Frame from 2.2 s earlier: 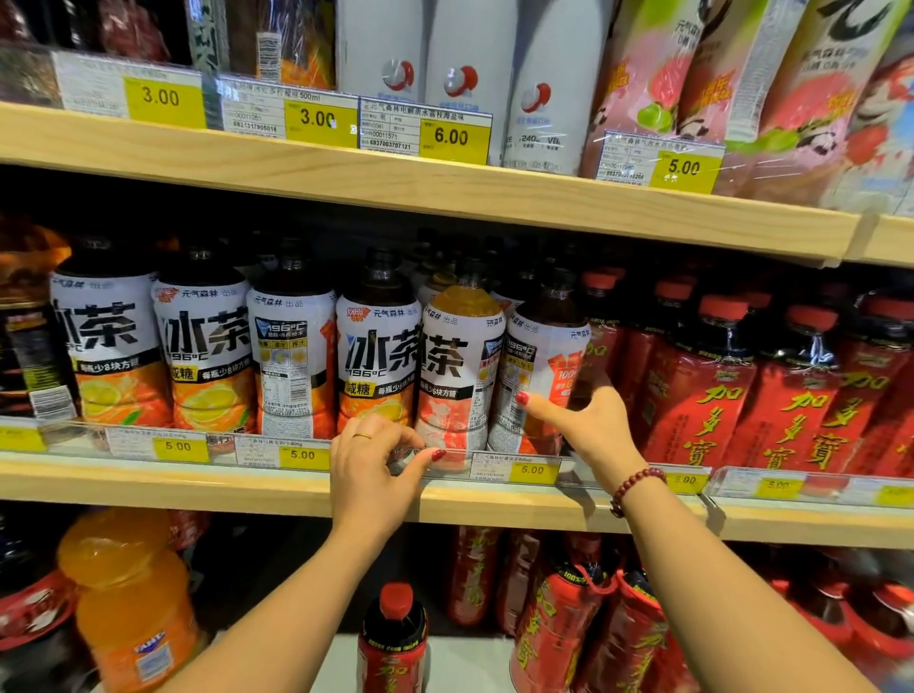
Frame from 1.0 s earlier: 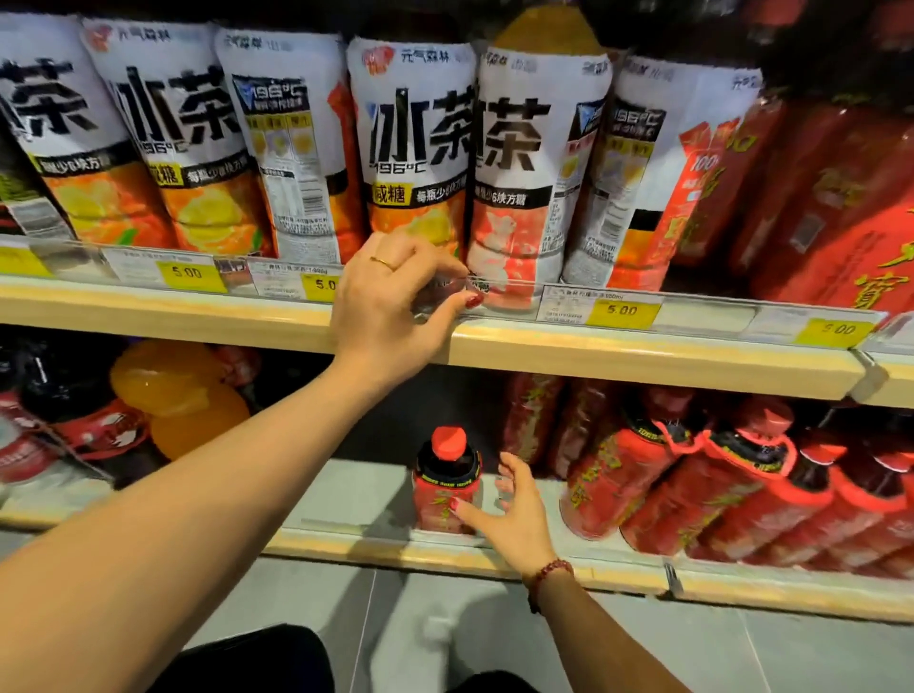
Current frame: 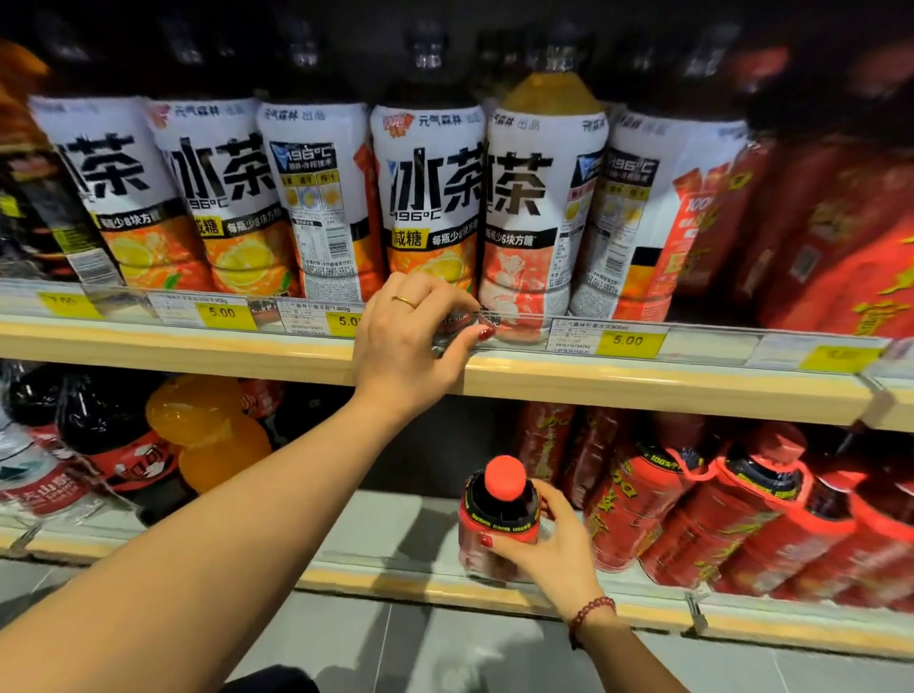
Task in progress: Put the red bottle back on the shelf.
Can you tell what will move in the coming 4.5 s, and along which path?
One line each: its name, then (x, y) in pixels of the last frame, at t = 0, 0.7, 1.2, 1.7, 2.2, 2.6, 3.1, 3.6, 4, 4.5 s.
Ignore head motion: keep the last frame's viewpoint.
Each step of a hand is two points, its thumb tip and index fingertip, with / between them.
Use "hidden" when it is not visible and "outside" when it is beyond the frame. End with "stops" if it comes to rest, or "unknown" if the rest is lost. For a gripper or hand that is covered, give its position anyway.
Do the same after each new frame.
red herbal tea bottle: (498, 523) outside (900, 138) (815, 220) (802, 227) (776, 222) (764, 225) (770, 227) (764, 230) (780, 220)
left hand: (481, 322)/(465, 309) (570, 320)/(549, 319) (572, 311)/(548, 325) (568, 314)/(545, 325) (561, 318)/(546, 327) (559, 316)/(543, 328) (560, 319)/(545, 327) (559, 320)/(545, 328) (551, 333)/(551, 322) (435, 397)/(438, 335)
right hand: (484, 544)/(517, 488) outside (883, 158)/outside (811, 234)/(814, 196) (786, 204)/(855, 125) (824, 116)/(836, 116) (787, 97)/(824, 115) (805, 116)/(820, 119) (801, 182)/(841, 143) (600, 445)/(618, 367)

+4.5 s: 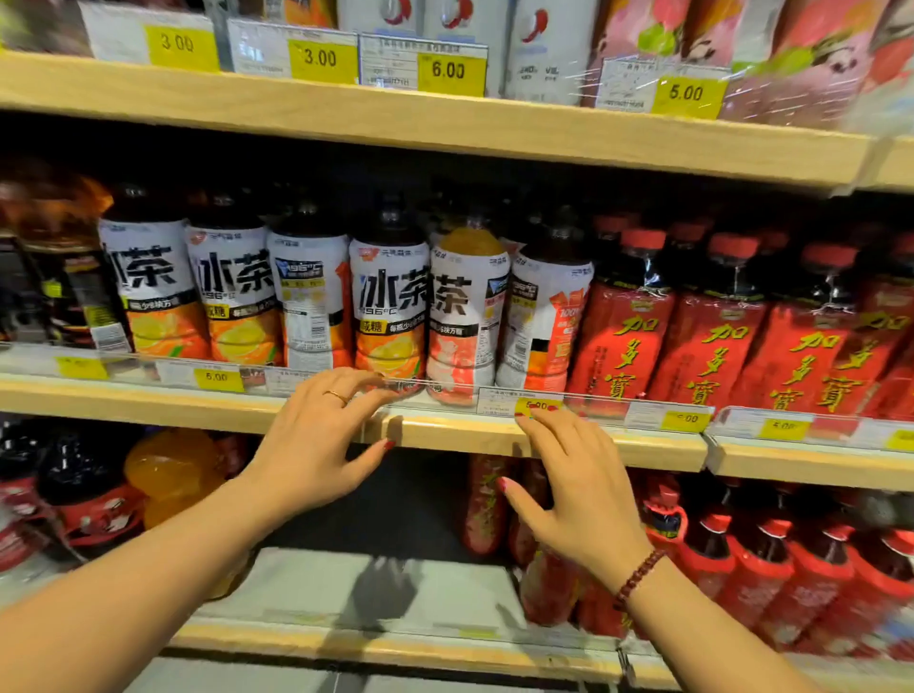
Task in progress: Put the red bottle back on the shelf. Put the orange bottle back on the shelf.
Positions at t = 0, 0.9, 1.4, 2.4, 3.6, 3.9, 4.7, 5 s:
large orange Fanta bottle: (179, 486) (179, 486) (178, 501) (137, 573) hidden hidden hidden hidden
left hand: (385, 448)/(390, 399) (132, 546)/(107, 491) (180, 502)/(167, 475) (121, 536)/(142, 506) unknown
right hand: (506, 483)/(520, 425) (184, 559)/(208, 491) (165, 544)/(167, 520) (105, 617)/(152, 545) unknown

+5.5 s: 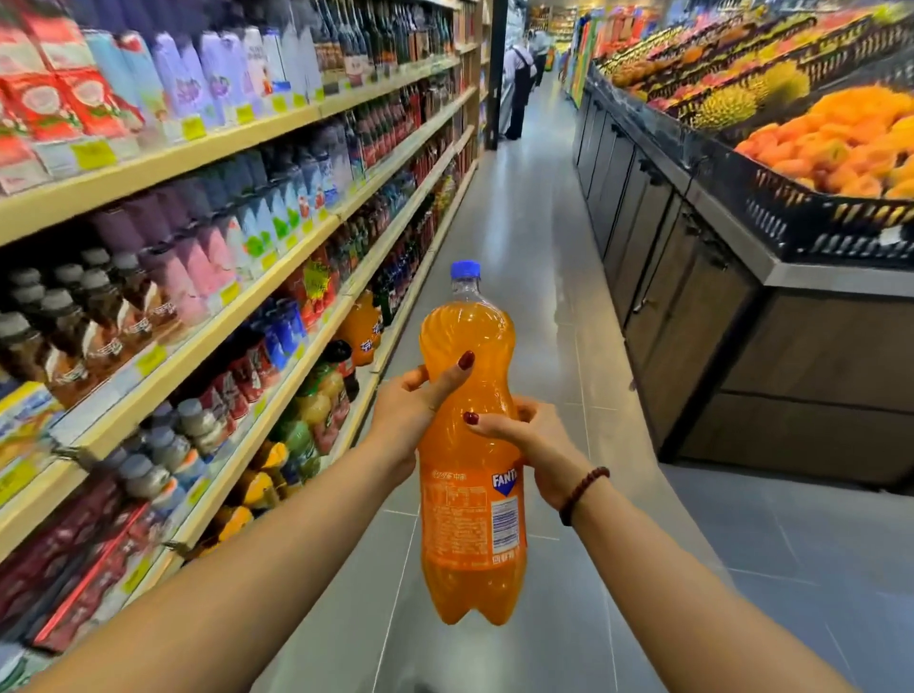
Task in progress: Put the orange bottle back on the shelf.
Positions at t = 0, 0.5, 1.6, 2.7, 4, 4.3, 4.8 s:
large orange Fanta bottle: (470, 450) (464, 280) (421, 205) (388, 308) (362, 332) (357, 332) (355, 337)
left hand: (468, 363)/(460, 363) (464, 231)/(459, 245) (410, 181)/(401, 196) (383, 305)/(370, 309) (355, 327)/(345, 329) (353, 331)/(345, 330) (355, 338)/(341, 338)
right hand: (459, 421)/(471, 401) (460, 268)/(463, 269) (417, 209)/(407, 211) (392, 321)/(378, 314) (363, 339)/(347, 334) (357, 343)/(343, 335) (359, 348)/(343, 341)

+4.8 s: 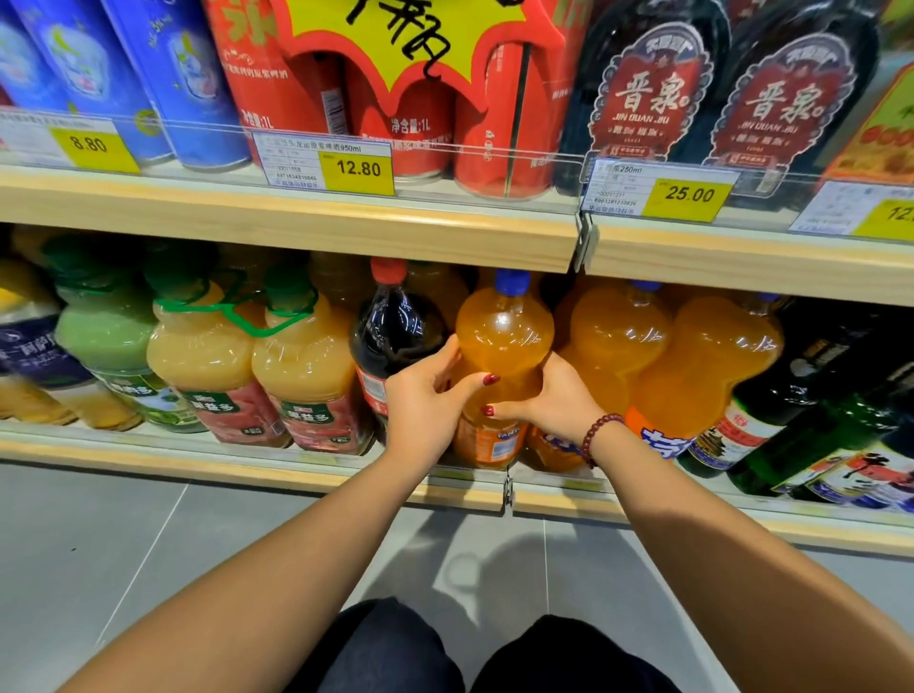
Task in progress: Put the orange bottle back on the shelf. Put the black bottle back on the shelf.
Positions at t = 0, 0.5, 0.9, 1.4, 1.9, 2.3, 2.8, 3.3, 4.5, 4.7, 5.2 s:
large black cola bottle: (396, 354) (396, 354) (396, 354) (396, 354) (404, 368) (389, 388) (351, 367) hidden hidden hidden hidden
left hand: (486, 369)/(466, 329) (489, 440)/(468, 400) (491, 423)/(472, 416) (390, 420)/(379, 384) (434, 366)/(385, 301) (416, 400)/(366, 315) (378, 361)/(311, 250) unknown
right hand: (483, 405)/(509, 351) (491, 364)/(533, 319) (498, 362)/(531, 320) (509, 442)/(525, 408) (418, 419)/(450, 357) (392, 456)/(436, 361) (334, 457)/(380, 357) unknown

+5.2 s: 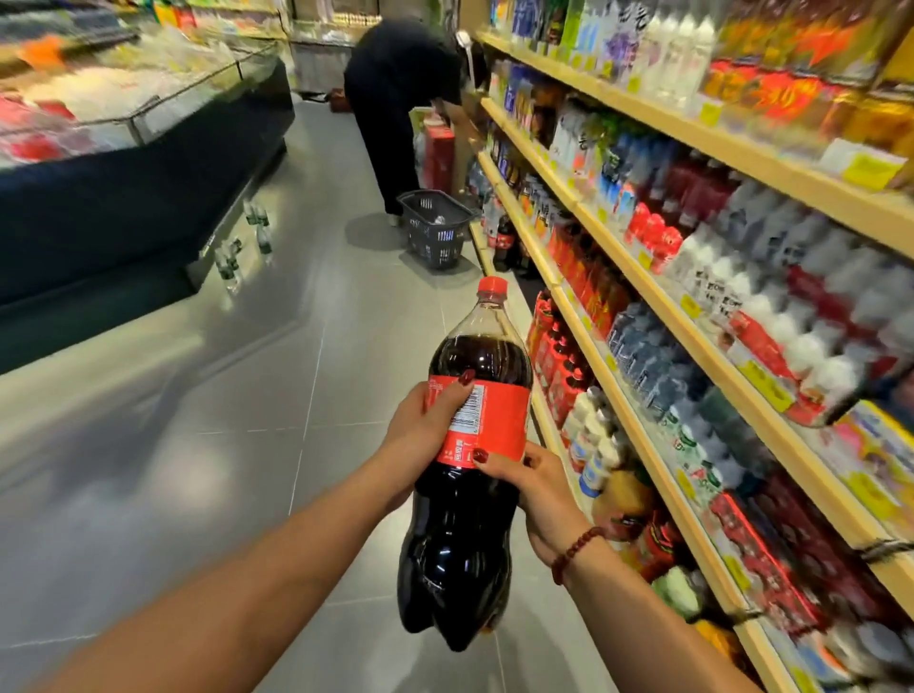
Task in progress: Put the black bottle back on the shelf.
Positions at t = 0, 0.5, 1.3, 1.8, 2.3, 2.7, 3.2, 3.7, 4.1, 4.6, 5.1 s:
large black cola bottle: (468, 469) (443, 271) (457, 173) (459, 151) (484, 144) (489, 148) (486, 181) (484, 233) (491, 246) (503, 239) (504, 240)
left hand: (466, 381)/(465, 387) (450, 229)/(449, 241) (462, 151)/(464, 164) (469, 141)/(467, 151) (494, 134)/(493, 150) (500, 147)/(501, 155) (492, 190)/(497, 188) (488, 241)/(493, 238) (497, 247)/(501, 247) (507, 238)/(507, 240) (507, 241)/(512, 238)
right hand: (469, 465)/(473, 440) (444, 271)/(451, 269) (459, 180)/(462, 181) (457, 157)/(466, 162) (481, 153)/(491, 158) (484, 156)/(496, 163) (478, 188)/(491, 193) (477, 244)/(489, 241) (487, 257)/(498, 254) (500, 250)/(513, 252) (501, 247)/(516, 248)

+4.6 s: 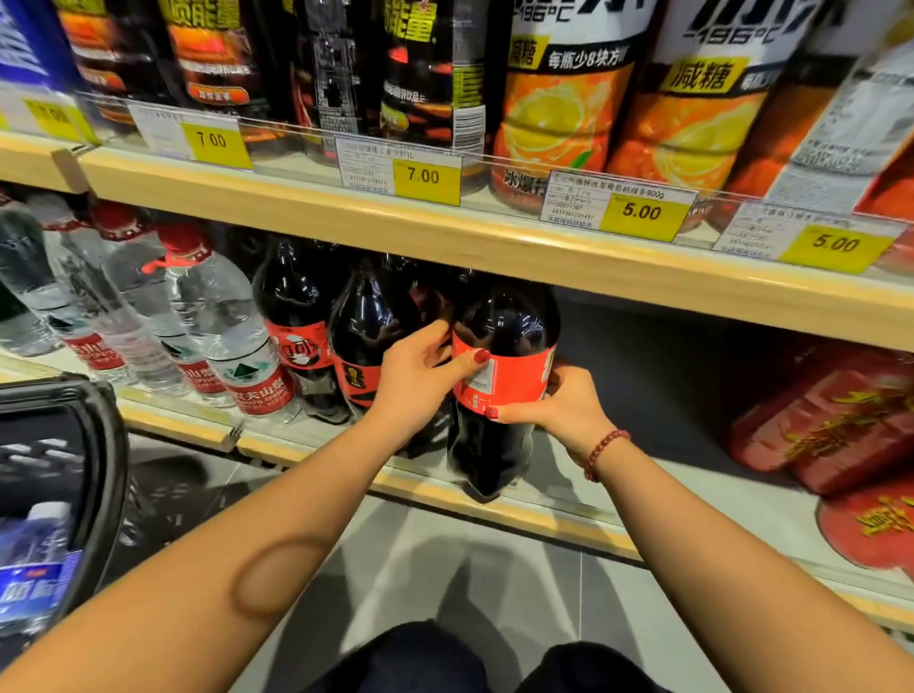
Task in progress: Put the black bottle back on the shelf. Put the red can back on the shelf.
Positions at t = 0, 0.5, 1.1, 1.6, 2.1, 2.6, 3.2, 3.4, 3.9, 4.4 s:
large black cola bottle: (500, 379) (482, 371) (487, 376) (475, 371) (503, 329) (503, 329) hidden hidden hidden hidden
left hand: (478, 357)/(469, 358) (458, 361)/(442, 334) (460, 373)/(436, 335) (447, 377)/(426, 339) (451, 411)/(445, 349) unknown
right hand: (489, 417)/(507, 372) (466, 404)/(486, 350) (470, 419)/(485, 382) (456, 418)/(469, 381) (578, 439)/(600, 357) unknown

